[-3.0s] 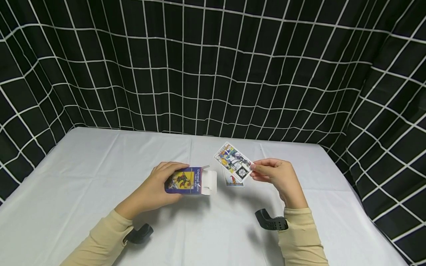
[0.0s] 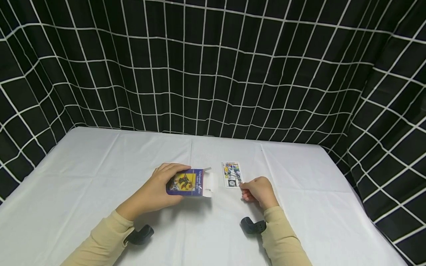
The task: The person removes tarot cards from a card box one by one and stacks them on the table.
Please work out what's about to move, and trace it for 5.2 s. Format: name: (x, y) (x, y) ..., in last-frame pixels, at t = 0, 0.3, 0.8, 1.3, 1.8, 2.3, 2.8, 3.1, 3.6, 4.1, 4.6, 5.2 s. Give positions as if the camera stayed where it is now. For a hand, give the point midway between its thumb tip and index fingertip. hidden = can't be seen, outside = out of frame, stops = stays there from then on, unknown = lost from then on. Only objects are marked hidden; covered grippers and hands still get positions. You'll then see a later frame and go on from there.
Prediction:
tarot card with red-winged angel: hidden hidden hidden hidden hidden hidden hidden (208, 185) (211, 186) (212, 187) (217, 186) (224, 184)
right hand: (249, 182) (248, 176) (234, 173) (225, 175) (221, 178) (219, 178) (218, 179) (219, 179) (224, 176) (227, 174) (237, 171) (247, 169)

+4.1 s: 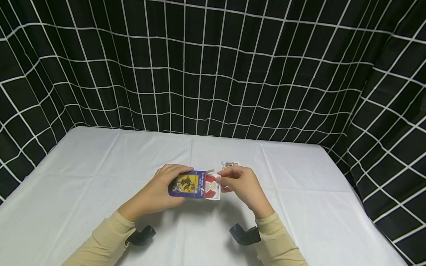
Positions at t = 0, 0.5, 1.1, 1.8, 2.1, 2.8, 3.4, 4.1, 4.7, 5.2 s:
tarot card with red-winged angel: (212, 187) (217, 186) (224, 184) (229, 180) (230, 174) (236, 161) (235, 165) (234, 168) (235, 172) (236, 174)
right hand: (227, 173) (237, 171) (248, 169) (255, 168) (257, 168) (259, 165) (253, 170) (250, 175) (249, 177) (250, 182)

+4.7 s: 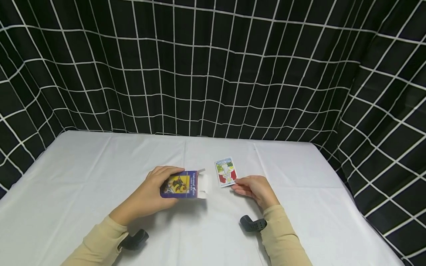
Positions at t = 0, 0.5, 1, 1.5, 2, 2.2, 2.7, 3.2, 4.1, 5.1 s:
right hand: (243, 177) (244, 181) (244, 183) (244, 179) (234, 167) (230, 168) (220, 174) (215, 176) (215, 177) (228, 173)

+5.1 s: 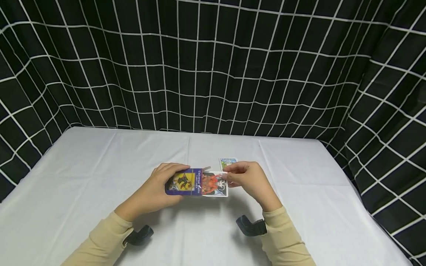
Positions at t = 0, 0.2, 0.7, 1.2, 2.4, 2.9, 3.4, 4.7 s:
tarot card with red-robed figure: (214, 184) (215, 183) (221, 183) (229, 181) (235, 162) (232, 166) (231, 169) (232, 173)
right hand: (232, 170) (234, 170) (242, 169) (252, 170) (255, 166) (248, 171) (247, 173) (259, 155)

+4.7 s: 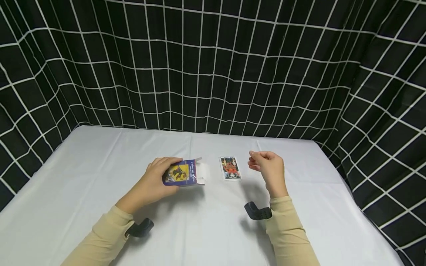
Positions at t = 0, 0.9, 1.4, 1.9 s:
purple tarot card box: (180, 173) (167, 166) (166, 166) (162, 172)
left hand: (194, 171) (179, 161) (177, 163) unknown
right hand: (257, 153) (265, 143) (274, 137) unknown

